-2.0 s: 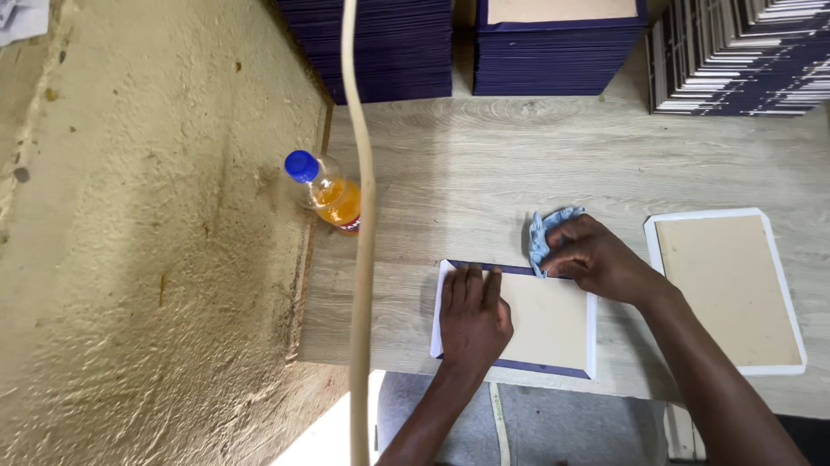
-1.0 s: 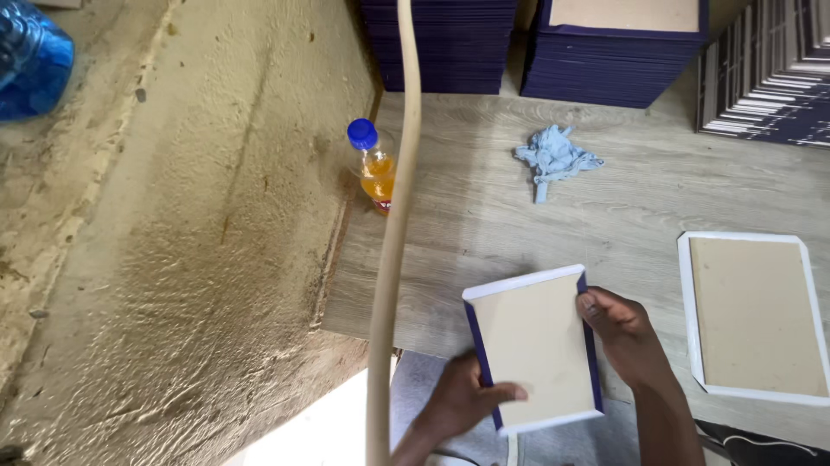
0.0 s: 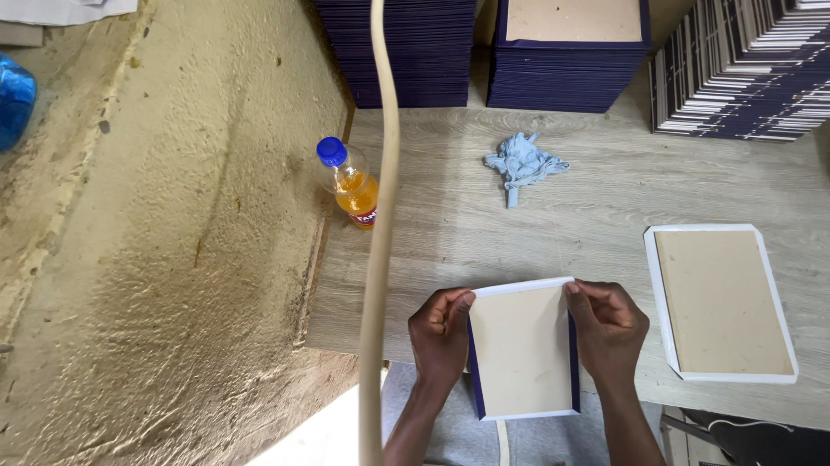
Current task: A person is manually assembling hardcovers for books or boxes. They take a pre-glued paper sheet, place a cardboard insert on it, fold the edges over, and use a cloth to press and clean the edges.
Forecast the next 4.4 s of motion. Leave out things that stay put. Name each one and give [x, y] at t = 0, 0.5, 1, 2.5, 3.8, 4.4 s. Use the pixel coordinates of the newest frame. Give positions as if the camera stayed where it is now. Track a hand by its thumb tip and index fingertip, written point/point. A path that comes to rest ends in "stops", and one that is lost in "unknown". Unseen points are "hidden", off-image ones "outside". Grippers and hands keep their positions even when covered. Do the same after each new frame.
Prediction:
light blue cloth: [521, 163] [521, 163] [521, 163] [521, 163] [509, 165] [515, 246]
navy-papered cardboard cover: [523, 349] [528, 346] [531, 346] [527, 318] [473, 337] [472, 336]
left hand: [469, 296]/[473, 295] [474, 293]/[477, 291] [480, 297]/[483, 289] [481, 244]/[487, 241] [492, 288]/[503, 263] [490, 286]/[495, 267]
right hand: [573, 289]/[577, 284] [589, 294]/[584, 308] [597, 287]/[584, 289] [573, 256]/[566, 248] [506, 211]/[502, 202] [507, 281]/[509, 286]

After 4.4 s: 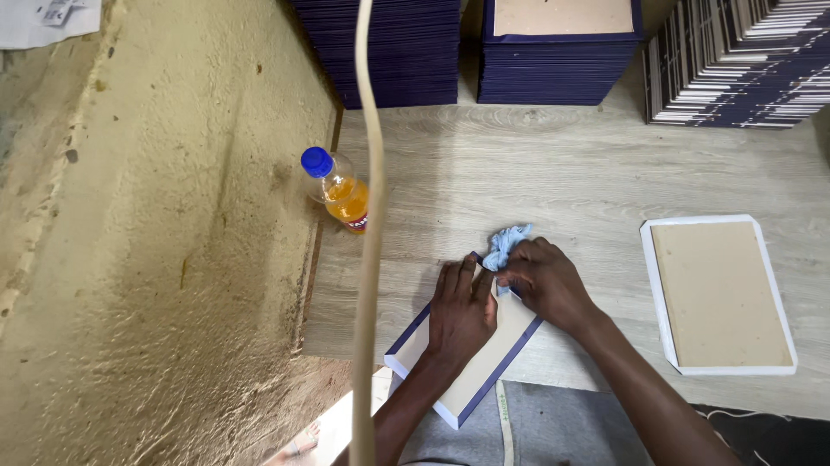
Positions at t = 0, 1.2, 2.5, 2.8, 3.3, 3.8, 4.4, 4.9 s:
light blue cloth: [506, 249] [472, 135] [472, 135] [472, 135] [472, 135] [472, 135] [472, 135] [467, 129]
navy-papered cardboard cover: [467, 340] [472, 369] [519, 355] [524, 355] [535, 348] [524, 361] [490, 315] [484, 345]
left hand: [483, 288]/[487, 269] [492, 391]/[477, 374] [465, 307]/[468, 304] [476, 305]/[474, 297] [477, 306]/[478, 285] [484, 308]/[488, 308] [457, 252]/[461, 242] [482, 291]/[486, 273]
right hand: [500, 282]/[503, 287] [511, 331]/[525, 326] [581, 298]/[570, 303] [579, 300]/[576, 301] [596, 292]/[591, 301] [588, 313]/[583, 316] [502, 264]/[512, 249] [488, 178]/[470, 155]

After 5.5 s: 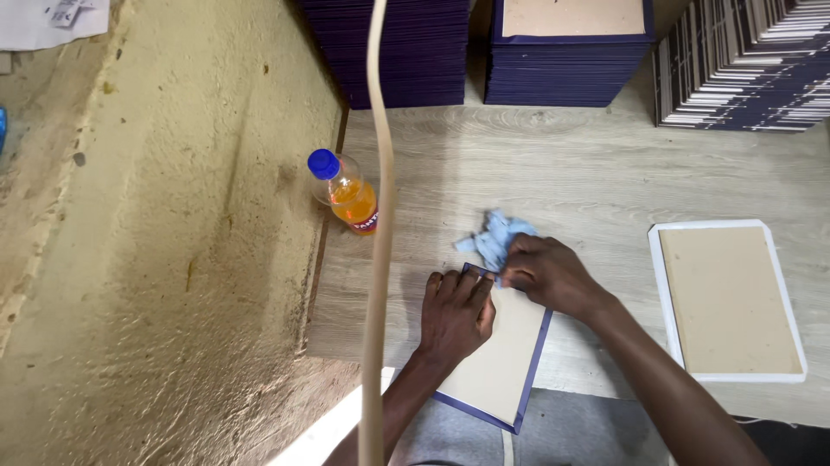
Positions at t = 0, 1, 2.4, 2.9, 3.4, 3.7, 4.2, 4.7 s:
light blue cloth: [495, 241] [459, 204] stops
navy-papered cardboard cover: [493, 349] [518, 376] [581, 9] stops
navy-papered cardboard cover: [728, 300] [728, 300] [728, 300] [721, 299] [739, 302] [733, 316] [520, 363] [522, 320]
left hand: [486, 292]/[492, 279] [490, 330]/[490, 305] [469, 301]/[468, 301] [704, 426]/[716, 375] [706, 425]/[719, 377] [590, 341]/[588, 337] [470, 322]/[454, 315] [488, 279]/[495, 267]
right hand: [507, 283]/[513, 287] [558, 438]/[544, 433] [551, 245]/[550, 193] [775, 358]/[790, 358] [806, 367]/outside outside [582, 328]/[586, 330] [504, 292]/[519, 264]

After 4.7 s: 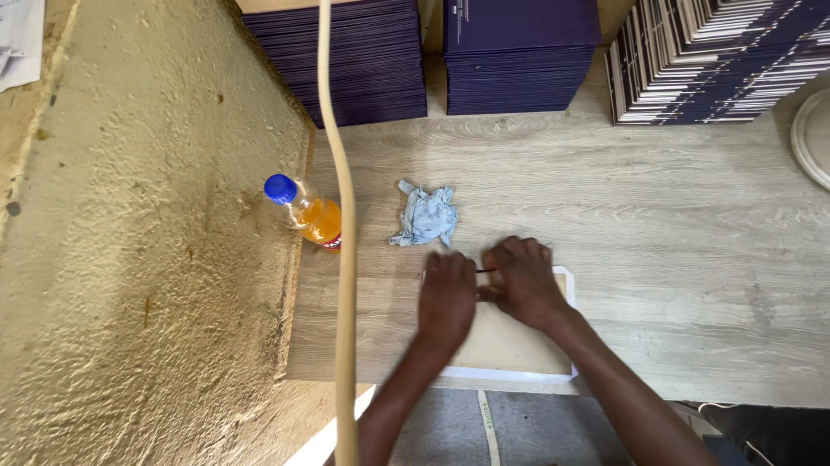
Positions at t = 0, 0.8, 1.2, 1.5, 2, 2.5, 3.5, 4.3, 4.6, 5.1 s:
light blue cloth: [427, 215] [427, 215] [427, 215] [429, 220] [507, 248] [444, 224] [542, 196] stops
navy-papered cardboard cover: [499, 325] [498, 326] [499, 326] [500, 326] [502, 325] [496, 325] [518, 363] [501, 321] [499, 329] [499, 331]
left hand: [462, 287]/[468, 274] [481, 302]/[488, 270] [481, 297]/[479, 268] [482, 293]/[479, 271] [482, 295]/[479, 272] [528, 380]/[499, 400] [463, 343]/[457, 328] [468, 303]/[461, 279] [484, 299]/[479, 271] [480, 304]/[477, 275]
right hand: [479, 299]/[493, 270] [488, 310]/[493, 293] [490, 302]/[514, 295] [452, 249]/[433, 242] [511, 281]/[518, 279] [455, 251]/[456, 257] [559, 340]/[556, 340] [481, 292]/[494, 275] [491, 305]/[492, 289] [502, 315]/[527, 289]

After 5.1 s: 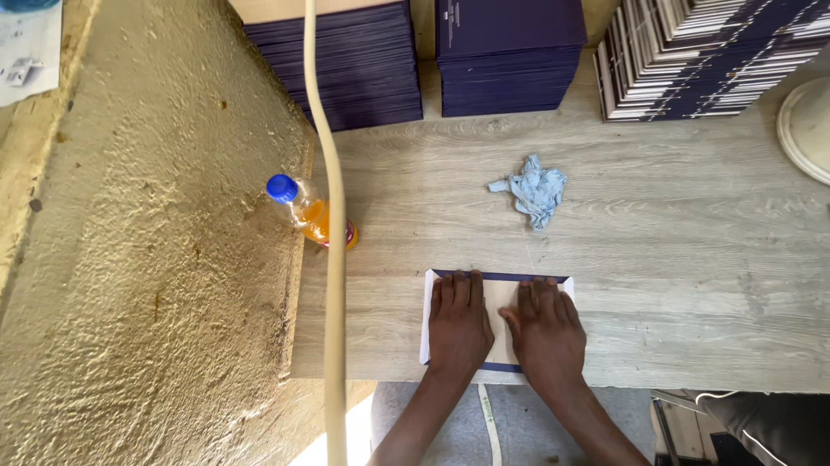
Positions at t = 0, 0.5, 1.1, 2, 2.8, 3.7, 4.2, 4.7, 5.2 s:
light blue cloth: [536, 192] [496, 245] [425, 252] [437, 203] stops
navy-papered cardboard cover: [499, 322] [502, 317] [503, 320] [496, 351] [501, 355] [514, 350] [520, 351] [498, 349] [500, 338]
left hand: [480, 297]/[476, 268] [484, 294]/[484, 268] [488, 315]/[484, 303] [457, 329]/[460, 326] [443, 306]/[449, 316] [458, 303]/[454, 289] [463, 310]/[470, 304] [445, 288]/[456, 283] [465, 293]/[460, 267]
right hand: [501, 307]/[526, 281] [508, 267]/[504, 258] [443, 265]/[442, 269] [543, 301]/[541, 282] [563, 301]/[547, 296] [568, 295]/[554, 297] [580, 294]/[564, 292] [547, 284]/[532, 276] [499, 288]/[505, 274]

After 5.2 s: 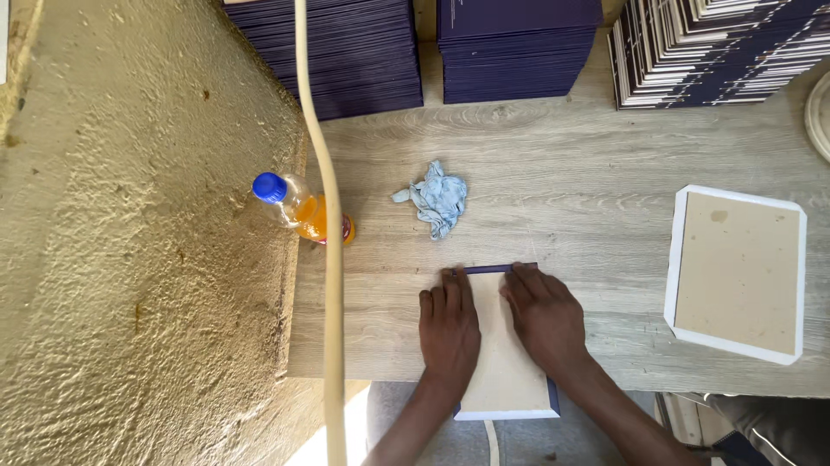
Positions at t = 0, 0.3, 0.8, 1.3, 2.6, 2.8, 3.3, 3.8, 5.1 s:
light blue cloth: [438, 198] [438, 198] [513, 248] [476, 252] [514, 163] stops
navy-papered cardboard cover: [502, 342] [494, 350] [500, 350] [497, 348] [506, 362] [502, 366] [498, 372] [509, 364] [498, 322]
left hand: [466, 295]/[461, 268] [483, 300]/[473, 271] [480, 300]/[476, 279] [487, 308]/[482, 296] [454, 327]/[462, 327] [449, 329]/[443, 324] [441, 327]/[438, 328] [448, 322]/[450, 309] [453, 256]/[457, 253]
right hand: [501, 289]/[508, 275] [465, 261]/[469, 258] [528, 275]/[531, 278] [496, 278]/[491, 286] [559, 308]/[561, 292] [558, 314]/[559, 304] [557, 316]/[542, 315] [567, 305]/[559, 299] [505, 273]/[517, 247]

